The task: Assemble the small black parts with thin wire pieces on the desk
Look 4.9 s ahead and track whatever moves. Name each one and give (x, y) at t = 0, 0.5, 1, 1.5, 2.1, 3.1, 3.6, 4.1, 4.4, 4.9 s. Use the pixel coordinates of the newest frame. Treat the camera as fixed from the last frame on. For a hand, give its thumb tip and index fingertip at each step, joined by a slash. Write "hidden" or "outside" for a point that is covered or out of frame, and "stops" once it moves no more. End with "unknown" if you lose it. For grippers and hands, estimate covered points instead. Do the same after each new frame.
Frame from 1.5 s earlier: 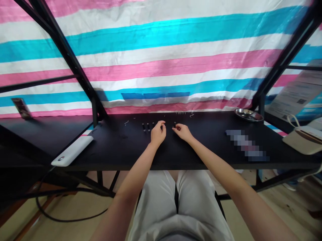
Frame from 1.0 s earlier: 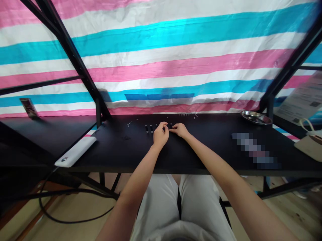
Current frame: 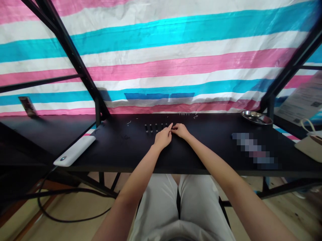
small black tube with metal tip: (172, 127) (171, 126) (171, 126) (172, 127) (172, 127) (172, 127) (172, 127) (171, 128) (173, 129) (178, 127)
left hand: (170, 133)/(173, 123) (169, 134)/(171, 123) (170, 131)/(173, 126) (183, 142)/(186, 137) (189, 148)/(191, 139) (187, 146)/(190, 139) (167, 125)/(169, 134) (170, 127)/(171, 134) (175, 130)/(173, 126) (174, 130)/(175, 127)
right hand: (171, 130)/(172, 131) (170, 129)/(171, 129) (171, 130)/(171, 130) (185, 129)/(185, 126) unknown

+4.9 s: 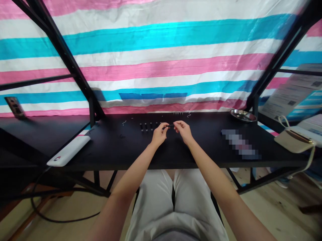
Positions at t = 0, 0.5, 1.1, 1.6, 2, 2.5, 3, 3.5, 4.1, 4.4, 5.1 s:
small black tube with metal tip: (171, 125) (169, 124) (170, 127) (172, 131) (187, 120) stops
small black tube with metal tip: (161, 125) (161, 125) (161, 125) (161, 125) (161, 125) (161, 125) (161, 125) (161, 125) (170, 128) stops
left hand: (168, 128)/(169, 125) (166, 126)/(167, 124) (169, 127)/(169, 127) (171, 132)/(174, 132) (172, 133)/(173, 133) (171, 134)/(172, 135) (168, 132)/(170, 130) (163, 131)/(161, 120) (165, 129)/(167, 126) stops
right hand: (175, 124)/(174, 124) (182, 119)/(182, 122) (171, 127)/(172, 127) (170, 137)/(173, 137) (185, 120)/(186, 122) (186, 123)/(188, 124) (187, 125)/(190, 124) (188, 129)/(193, 124) (178, 127)/(177, 124) (174, 131)/(172, 130) (176, 129)/(174, 128)

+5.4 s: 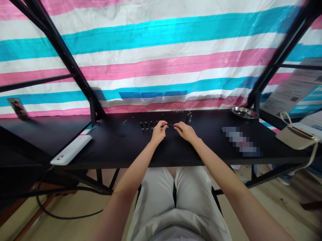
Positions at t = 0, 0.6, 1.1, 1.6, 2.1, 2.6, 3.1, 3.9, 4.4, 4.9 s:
small black tube with metal tip: (171, 125) (170, 129) (177, 127) (188, 121) (188, 121) hidden hidden hidden hidden hidden
small black tube with metal tip: (156, 123) (156, 123) (156, 123) (156, 123) (156, 123) (156, 123) (156, 124) (158, 125) (169, 126) (171, 127)
left hand: (166, 126)/(167, 124) (170, 131)/(171, 129) (170, 131)/(171, 125) (169, 131)/(170, 127) (169, 132)/(171, 127) (169, 132)/(171, 127) (161, 126)/(159, 118) (163, 127)/(158, 121) (168, 124)/(169, 123) (171, 127)/(170, 125)
right hand: (176, 128)/(173, 126) (173, 131)/(170, 130) (177, 128)/(176, 126) (187, 122)/(187, 123) (187, 124)/(188, 125) (187, 123)/(190, 124) (187, 124)/(191, 124) (189, 123)/(191, 126) (175, 128)/(173, 126) (175, 128)/(174, 128)

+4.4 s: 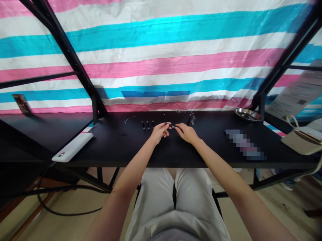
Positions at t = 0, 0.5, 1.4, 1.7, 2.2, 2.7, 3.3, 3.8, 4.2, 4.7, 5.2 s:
small black tube with metal tip: (172, 126) (174, 127) (173, 126) (173, 125) (172, 125) (172, 128) (174, 129) (190, 123) (189, 124) hidden hidden
left hand: (170, 124)/(171, 123) (173, 127)/(172, 126) (171, 124)/(170, 125) (171, 124)/(169, 127) (167, 121)/(166, 128) (174, 129)/(172, 127) (173, 128)/(172, 128) (172, 130)/(172, 132) (173, 131)/(172, 132) (172, 131)/(172, 132) (158, 123)/(155, 117)
right hand: (177, 129)/(175, 126) (177, 128)/(176, 128) (177, 128)/(176, 128) (177, 128)/(175, 127) (177, 128)/(176, 127) (175, 131)/(173, 129) (176, 131)/(175, 131) (189, 124)/(190, 125) (188, 125)/(189, 126) (191, 126)/(193, 127) (191, 127)/(194, 127)

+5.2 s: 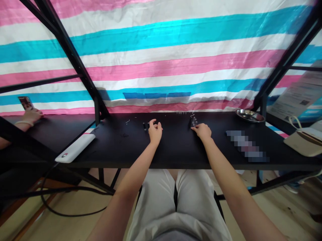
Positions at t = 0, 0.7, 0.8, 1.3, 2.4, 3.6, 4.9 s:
small black tube with metal tip: (155, 124) (157, 125) (158, 125) (173, 127) (174, 128) (174, 130) (190, 125)
left hand: (159, 124)/(156, 119) (162, 124)/(159, 124) (162, 123)/(161, 125) (172, 128)/(172, 126) (171, 124)/(171, 129) (168, 124)/(168, 124) (171, 131)/(172, 132)
right hand: (192, 128)/(195, 128) (191, 129)/(196, 132) (190, 128)/(195, 132) (177, 129)/(176, 128) (178, 129)/(177, 132) (176, 132)/(176, 131) (190, 127)/(191, 127)

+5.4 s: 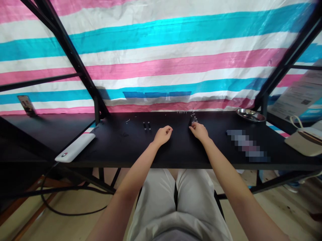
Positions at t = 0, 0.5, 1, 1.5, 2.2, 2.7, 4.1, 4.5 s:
small black tube with metal tip: (149, 125) (149, 125) (149, 125) (148, 125) (157, 126) (176, 127) (177, 132) (188, 127)
left hand: (172, 131)/(173, 131) (171, 130)/(172, 130) (165, 126)/(165, 122) (156, 124)/(144, 121) (158, 121)/(159, 124) (174, 130)/(173, 128) (176, 133)/(176, 130) (175, 132)/(175, 130)
right hand: (190, 127)/(191, 127) (194, 128)/(195, 129) (193, 130)/(196, 130) (190, 128)/(199, 125) (196, 119)/(204, 118) (180, 129)/(179, 128) (177, 135)/(179, 137) (187, 129)/(188, 131)

